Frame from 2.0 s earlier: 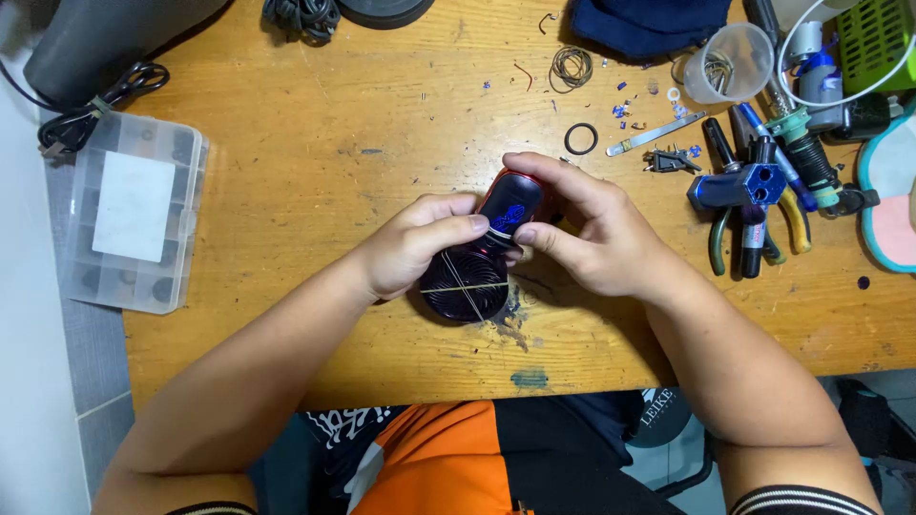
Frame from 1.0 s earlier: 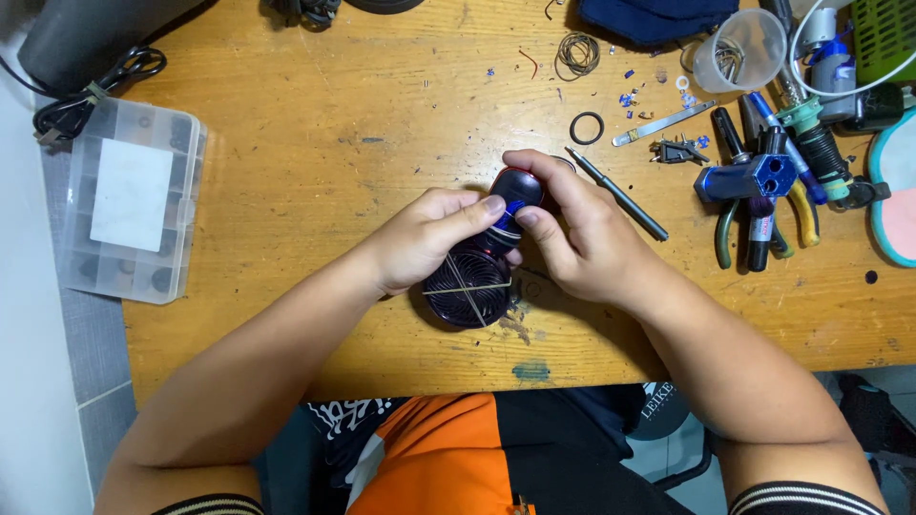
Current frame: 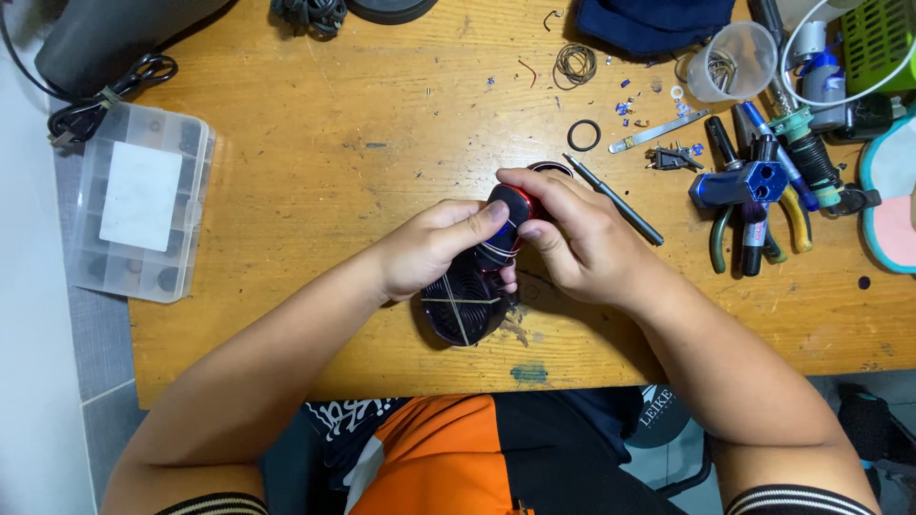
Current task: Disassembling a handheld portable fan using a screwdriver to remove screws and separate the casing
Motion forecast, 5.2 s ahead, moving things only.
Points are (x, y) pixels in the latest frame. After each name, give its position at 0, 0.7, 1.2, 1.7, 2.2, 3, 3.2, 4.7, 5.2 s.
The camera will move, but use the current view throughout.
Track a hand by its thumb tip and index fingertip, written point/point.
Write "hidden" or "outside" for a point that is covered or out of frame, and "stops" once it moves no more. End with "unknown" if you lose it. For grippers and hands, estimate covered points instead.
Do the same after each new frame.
black and red handheld fan: (479, 266) (482, 268) (479, 275) (478, 284) (471, 287) (464, 296) (463, 297) (460, 277) (472, 271)
tan rubber band: (495, 248) (495, 244) (496, 251) (492, 263) (485, 270) (478, 287) (477, 282) (486, 236) (492, 244)
left hand: (504, 211)/(522, 245) (508, 186)/(522, 254) (509, 212)/(522, 254) (519, 203)/(518, 266) (517, 196)/(514, 265) (517, 229)/(505, 292) (509, 222)/(503, 289) (463, 175)/(502, 270) (504, 186)/(519, 253)
right hand: (523, 228)/(501, 171) (520, 217)/(498, 181) (537, 197)/(499, 182) (532, 197)/(495, 199) (527, 213)/(500, 211) (513, 233)/(503, 229) (515, 226)/(502, 226) (522, 229)/(523, 231) (517, 250)/(516, 236)

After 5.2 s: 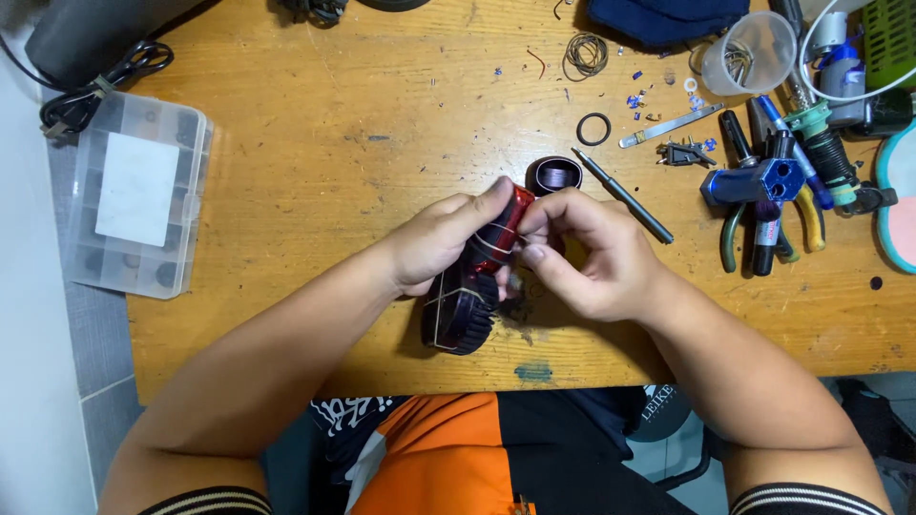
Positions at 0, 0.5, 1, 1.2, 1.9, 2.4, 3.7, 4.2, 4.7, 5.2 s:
black and red handheld fan: (477, 269) (487, 246) (486, 279) (486, 300) (487, 297) (479, 223) (483, 239) (492, 259) (489, 224) (496, 211)
tan rubber band: (498, 242) (517, 216) (524, 245) (525, 252) (496, 251) (527, 215) (522, 237) (593, 144) (581, 65) hidden
left hand: (511, 182)/(525, 251) (513, 231)/(522, 223) (519, 303)/(530, 281) (515, 319)/(534, 302) (526, 307)/(563, 233) (499, 204)/(508, 202) (496, 225)/(512, 223) (516, 252)/(525, 237) (485, 199)/(516, 192) (491, 191)/(517, 159)
right hand: (524, 248)/(523, 234) (534, 233)/(541, 236) (560, 210)/(601, 248) (555, 239)/(573, 257) (560, 302)/(496, 273) (568, 250)/(565, 262) (550, 258)/(554, 271) (613, 132)/(602, 129) (596, 58)/(592, 67) (598, 73)/(627, 19)

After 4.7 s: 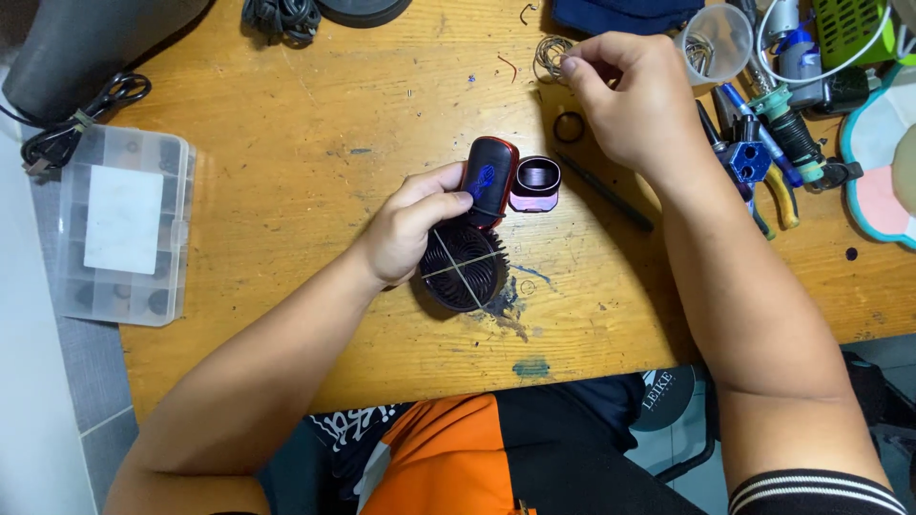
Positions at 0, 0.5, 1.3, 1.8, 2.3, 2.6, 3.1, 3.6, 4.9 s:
black and red handheld fan: (475, 226) (480, 212) (486, 236) (483, 237) (487, 242) (483, 253) (481, 254) (483, 254) (474, 264)
black rubber O-ring: hidden hidden (503, 218) (496, 209) (500, 220) (492, 235) (491, 235) (493, 233) (508, 211)
left hand: (469, 202)/(498, 193) (474, 194)/(497, 161) (487, 209)/(514, 174) (478, 213)/(513, 180) (487, 241)/(517, 185) (478, 251)/(513, 215) (479, 248)/(509, 216) (474, 239)/(516, 209) (492, 195)/(512, 246)
right hand: (565, 59)/(562, 68) (567, 74)/(590, 21) (519, 225)/(515, 142) (523, 214)/(510, 145) (520, 237)/(517, 154) (507, 247)/(502, 171) (506, 249)/(500, 171) (508, 249)/(502, 169) (523, 220)/(501, 179)

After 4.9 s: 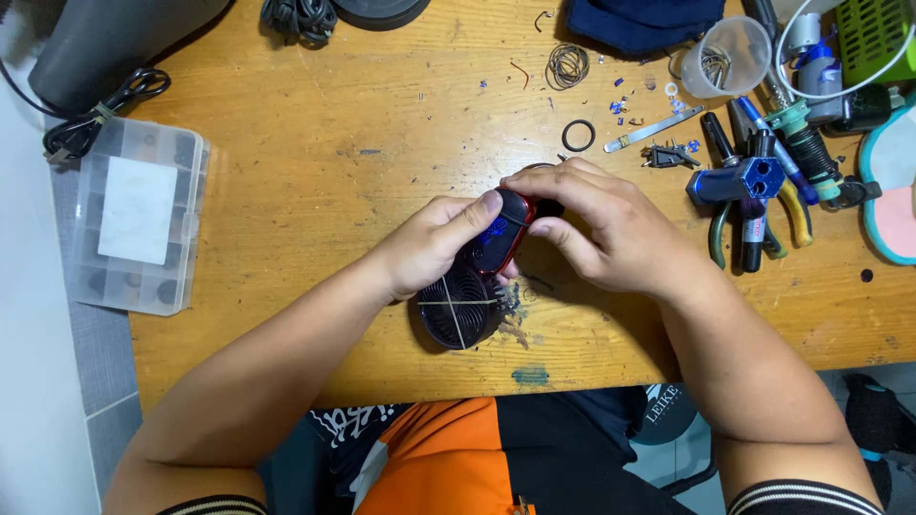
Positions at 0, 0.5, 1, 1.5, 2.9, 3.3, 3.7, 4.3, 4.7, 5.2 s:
black and red handheld fan: (477, 269) (476, 267) (475, 278) (481, 256) (495, 227) (495, 230) (497, 230) (496, 233) (496, 236) (481, 231)
black rubber O-ring: (511, 217) (505, 211) (516, 205) (582, 101) (575, 103) stops
slim dark precision screwdriver: hidden hidden hidden (582, 176) (533, 201) (531, 200) (529, 201) (528, 205) (528, 210) (658, 149)
left hand: (497, 200)/(516, 252) (495, 206)/(524, 232) (504, 221)/(526, 260) (481, 216)/(508, 220) (493, 206)/(503, 181) (499, 212)/(501, 182) (506, 220)/(497, 177) (511, 229)/(495, 185) (510, 225)/(499, 189) (481, 209)/(494, 179)
right hand: (527, 227)/(507, 184) (529, 213)/(502, 180) (529, 212)/(505, 198) (588, 118)/(585, 112) (550, 209)/(544, 192) (551, 211)/(539, 193) (555, 214)/(541, 192) (552, 217)/(540, 197) (552, 231)/(537, 205) (648, 149)/(660, 134)

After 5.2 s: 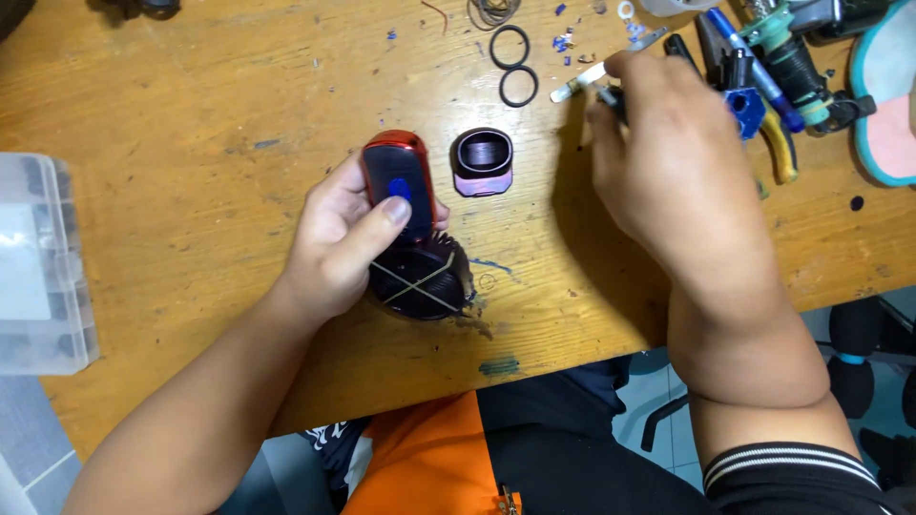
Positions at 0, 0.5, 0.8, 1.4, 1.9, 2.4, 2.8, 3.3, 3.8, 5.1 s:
slim dark precision screwdriver: (610, 99) (593, 110) (585, 116) (569, 126) (573, 121) (582, 98) hidden hidden hidden hidden
bunch of screwdriver bits: (621, 102) (624, 99) (571, 143) (549, 156) stops
right hand: (598, 99)/(612, 77) (614, 157)/(604, 122) (619, 140)/(593, 111) (588, 161)/(585, 140) (589, 162)/(571, 136) (571, 132)/(589, 106) (572, 118)/(572, 134) (558, 156)/(549, 144) (576, 176)/(551, 124) (601, 155)/(569, 146)

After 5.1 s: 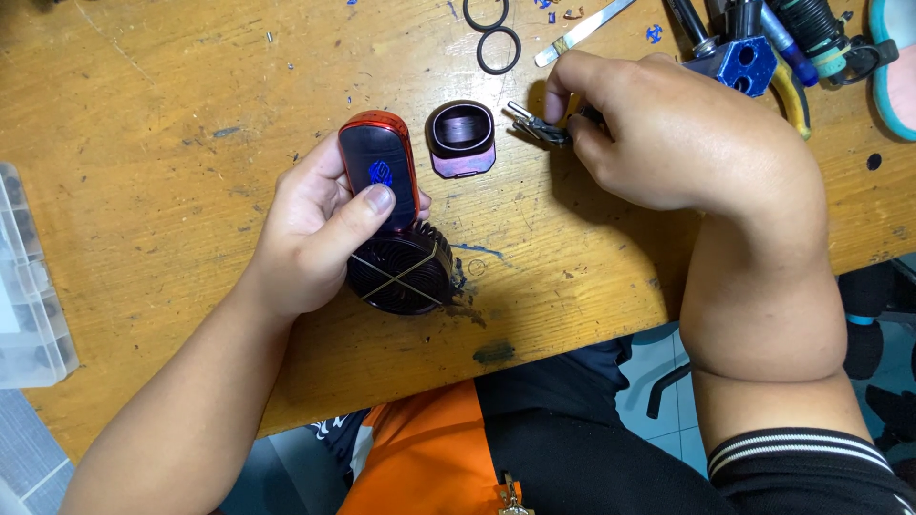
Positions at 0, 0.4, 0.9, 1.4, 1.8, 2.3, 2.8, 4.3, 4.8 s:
bunch of screwdriver bits: (541, 129) (537, 138) (530, 121) (531, 119) (527, 125) (533, 110) (523, 106) (534, 107) (533, 103)
left hand: (386, 195)/(401, 141) (387, 195)/(403, 143) (387, 193)/(403, 141) (387, 193)/(400, 137) (388, 193)/(402, 139) (387, 193)/(404, 152) (391, 196)/(405, 151) (394, 196)/(409, 145) (400, 200)/(411, 167)
right hand: (594, 128)/(558, 119) (591, 121)/(553, 116) (551, 135)/(562, 115) (562, 122)/(538, 103) (555, 126)/(539, 109) (560, 112)/(562, 111) (552, 106)/(555, 86) (563, 135)/(571, 124) (555, 135)/(567, 123)

